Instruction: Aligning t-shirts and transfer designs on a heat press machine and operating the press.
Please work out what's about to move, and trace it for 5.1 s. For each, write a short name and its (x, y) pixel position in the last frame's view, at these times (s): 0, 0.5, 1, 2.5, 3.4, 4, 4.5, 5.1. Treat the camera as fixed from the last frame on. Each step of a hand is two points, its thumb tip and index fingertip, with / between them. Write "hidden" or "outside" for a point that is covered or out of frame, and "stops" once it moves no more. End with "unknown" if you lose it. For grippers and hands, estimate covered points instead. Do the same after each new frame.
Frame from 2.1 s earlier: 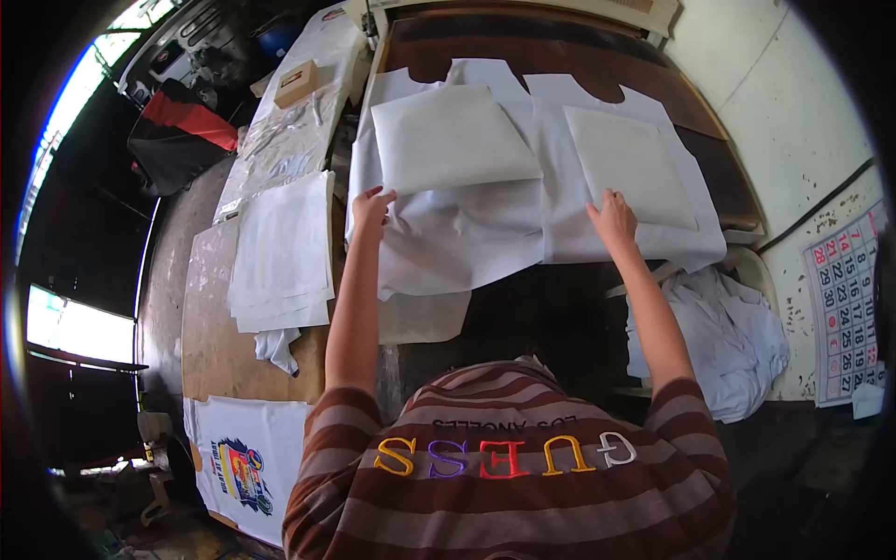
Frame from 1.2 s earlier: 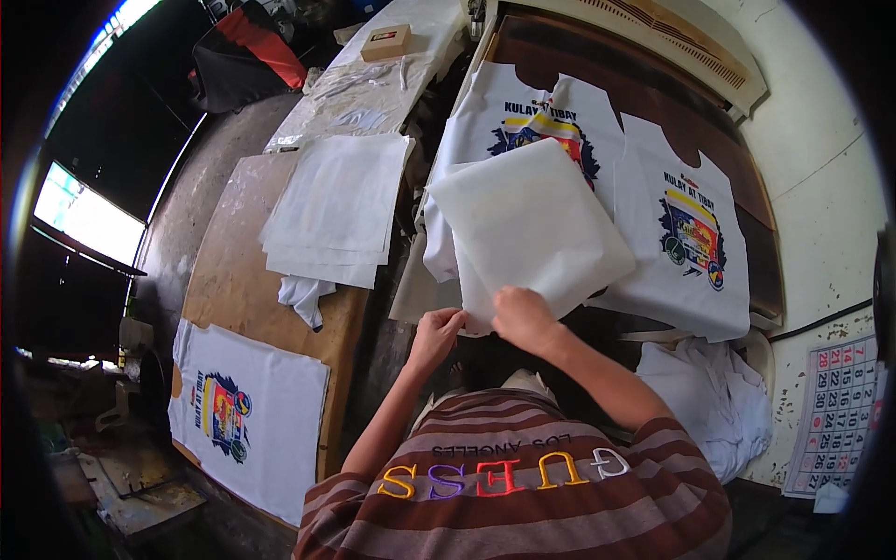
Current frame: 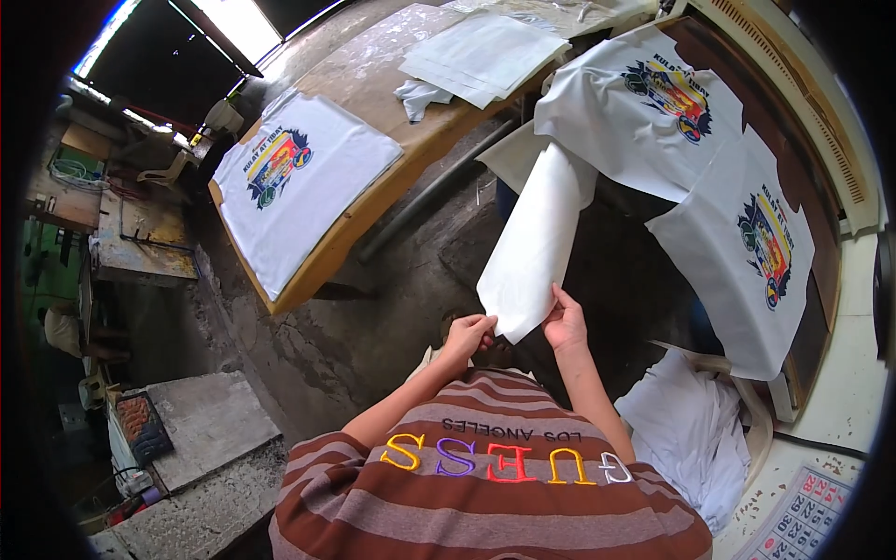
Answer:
white transfer paper sheet: (535, 245) (457, 237) (525, 198) hidden hidden hidden hidden hidden
white transfer paper sheet: (538, 242) (460, 235) (527, 198) hidden hidden hidden hidden hidden
printed white shirt panel: (647, 112) (647, 112) (647, 112) (647, 112) (647, 112) (647, 112) (647, 112) (734, 201)
printed white shirt panel: (749, 255) (749, 255) (749, 255) (749, 255) (749, 255) (767, 259) (739, 73) (653, 115)
left hand: (494, 317)/(495, 330) (402, 291)/(424, 293) (458, 186)/(454, 186) (459, 234)/(461, 234) (613, 230)/(613, 212) (666, 201)/(655, 209) outside (538, 115)/(537, 123)
right hand: (555, 285)/(552, 282) (457, 246)/(462, 222) (571, 239)/(582, 221) (583, 278)/(589, 271) (717, 378)/(725, 383) (787, 396)/(787, 389) (827, 223)/(821, 217) (708, 241)/(704, 244)

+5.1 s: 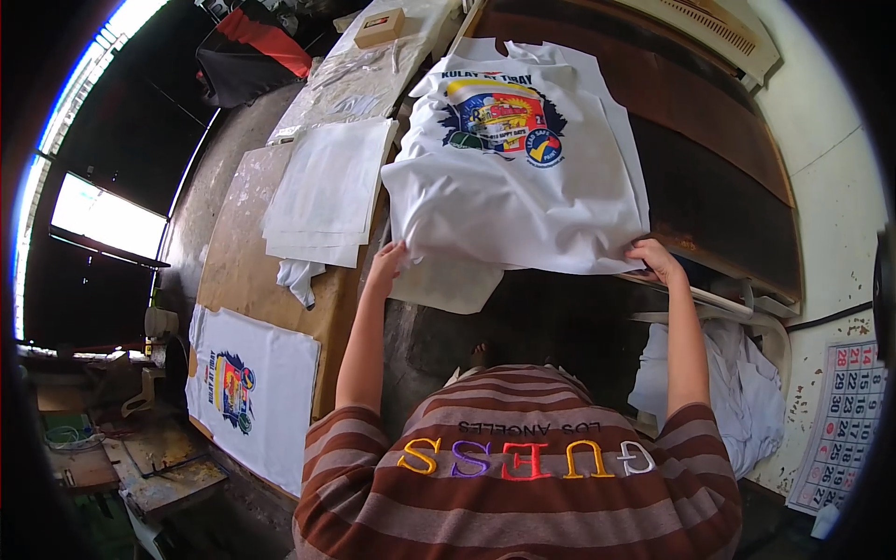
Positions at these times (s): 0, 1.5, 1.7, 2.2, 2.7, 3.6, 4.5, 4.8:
printed white shirt panel: (634, 175) (660, 312) (544, 429) (450, 482) (340, 522) (233, 447) (239, 399) (262, 395)
printed white shirt panel: (507, 165) (548, 368) (497, 453) (441, 485) (333, 510) (235, 443) (226, 411) (247, 407)
left hand: (402, 240)/(407, 242) (450, 458)/(454, 460) (392, 487)/(402, 481) (295, 557)/(294, 548) outside (166, 531)/(166, 528) (278, 500)/(280, 498) (309, 496)/(312, 494)
right hand: (628, 252)/(625, 255) (625, 457)/(628, 454) (648, 422)/(649, 419) (617, 379)/(610, 369) (376, 439)/(353, 419) (112, 311)/(112, 312) (271, 311)/(272, 309) (313, 318)/(314, 319)

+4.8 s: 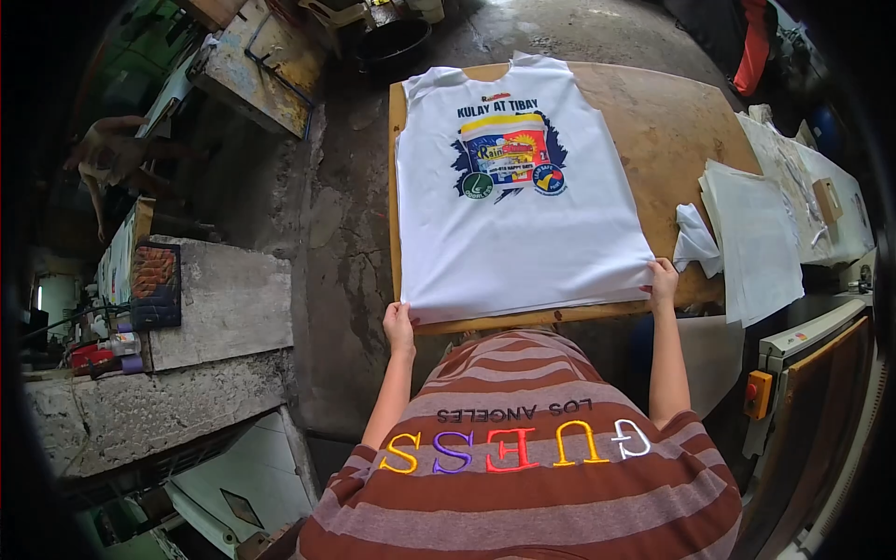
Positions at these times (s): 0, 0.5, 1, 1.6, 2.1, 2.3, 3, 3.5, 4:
printed white shirt panel: (515, 193) (516, 185) (508, 198) (534, 214) stops
left hand: (404, 303)/(408, 306) (415, 299)/(405, 305) (420, 295)/(415, 301) (445, 302)/(442, 308) (549, 472)/(543, 468) (552, 480)/(549, 474) outside outside outside
right hand: (651, 261)/(649, 261) (647, 279)/(658, 274) (608, 403)/(616, 396) (513, 502)/(517, 497) outside outside outside outside outside

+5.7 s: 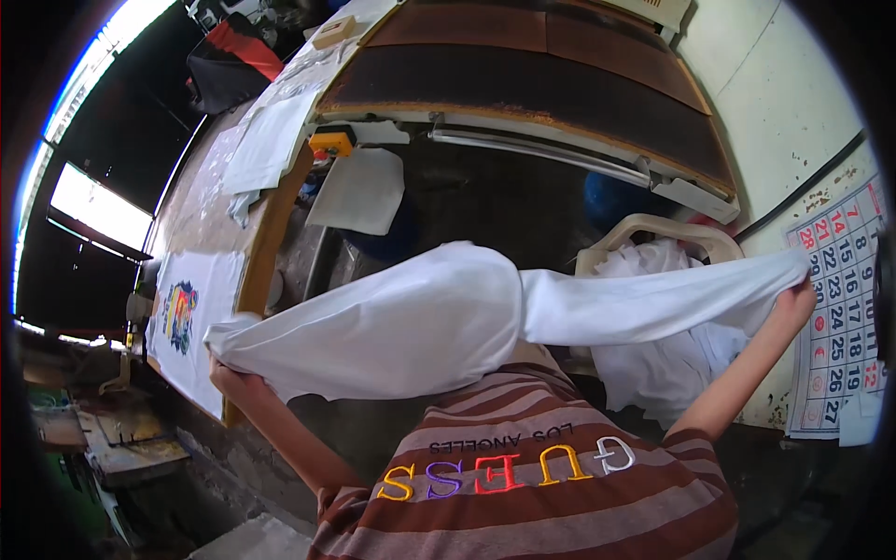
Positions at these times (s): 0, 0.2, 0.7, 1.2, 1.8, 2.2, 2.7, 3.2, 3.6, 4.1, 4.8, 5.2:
blank white shirt panel: (385, 329) (357, 274) (319, 84) (433, 82) (467, 103) (447, 83) outside outside (470, 4) (464, 50) (457, 48) (464, 50)
blank white shirt panel: (658, 305) (698, 259) (651, 130) stops
left hand: (235, 338)/(234, 325) (271, 232)/(269, 221) (238, 31)/(224, 24) (307, 2)/outside (391, 129)/(384, 132) (330, 77)/(334, 79) outside outside outside (370, 63)/(373, 55) (350, 79)/(351, 74) (326, 86)/(331, 84)
right hand: (800, 267)/(797, 254) (762, 154)/(756, 150) (447, 116)/(430, 77) (531, 7)/(518, 16) (564, 139)/(564, 143) (605, 91)/(604, 90) outside outside outside (547, 69)/(552, 74) (558, 87)/(562, 90) (575, 116)/(576, 118)

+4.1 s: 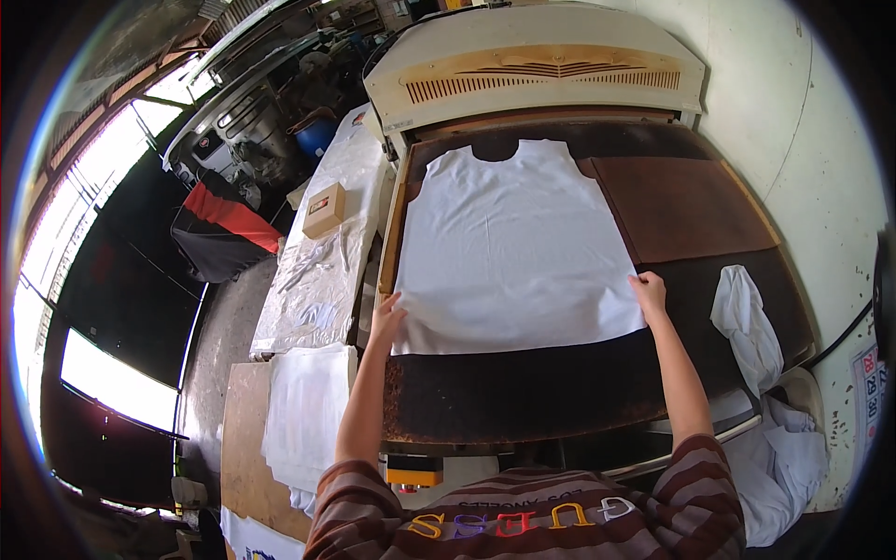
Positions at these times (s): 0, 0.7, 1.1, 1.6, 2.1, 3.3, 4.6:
blank white shirt panel: (746, 325) (746, 325) (746, 325) (746, 325) (727, 334) (735, 277) (692, 165)
left hand: (402, 312)/(399, 292) (388, 354)/(385, 343) (368, 394)/(370, 382) (556, 443)/(560, 437) (734, 400)/(719, 404) (721, 223)/(693, 211) (622, 70)/(607, 59)
right hand: (633, 278)/(637, 282) (654, 310)/(658, 313) (689, 369)/(689, 369) (743, 443)/(744, 442) (752, 395)/(757, 390) unknown

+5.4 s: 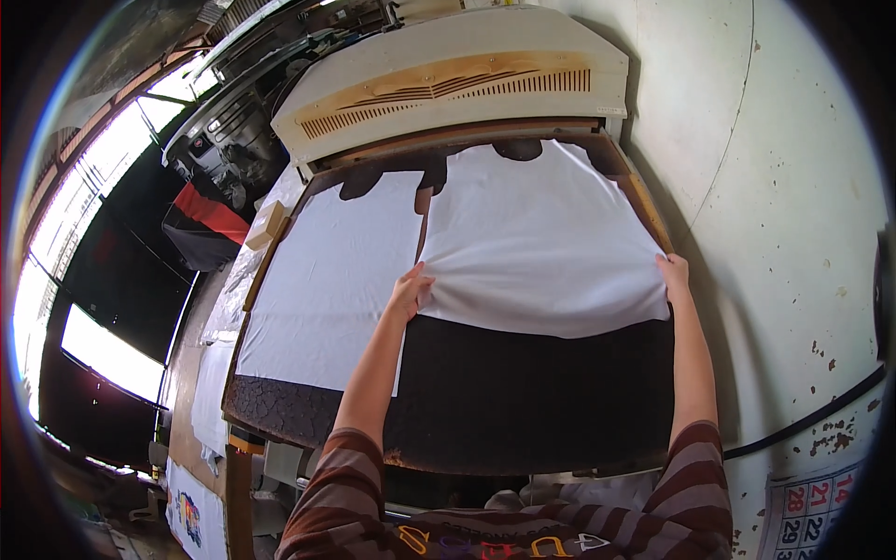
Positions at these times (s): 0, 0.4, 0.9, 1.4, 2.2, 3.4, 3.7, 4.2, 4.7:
blank white shirt panel: (539, 245) (537, 264) (532, 285) (518, 272) stops
transfer design sheet: (211, 395) (211, 395) (211, 395) (211, 395) (211, 395) (206, 391) (204, 390) (204, 400) (171, 385)
left hand: (426, 280)/(421, 264) (420, 333)/(425, 327) (416, 357)/(417, 351) (344, 425)/(341, 416) (246, 504)/(246, 497) (232, 411)/(236, 415) (223, 413)/(223, 416) (229, 434)/(226, 438) (172, 389)/(173, 383)
right hand: (652, 254)/(655, 264) (672, 310)/(676, 321) (673, 337)/(681, 345) (640, 356)/(645, 349) (383, 418)/(380, 411) (272, 413)/(272, 410) (254, 384)/(253, 382) (263, 375)/(261, 374) (223, 395)/(227, 396)

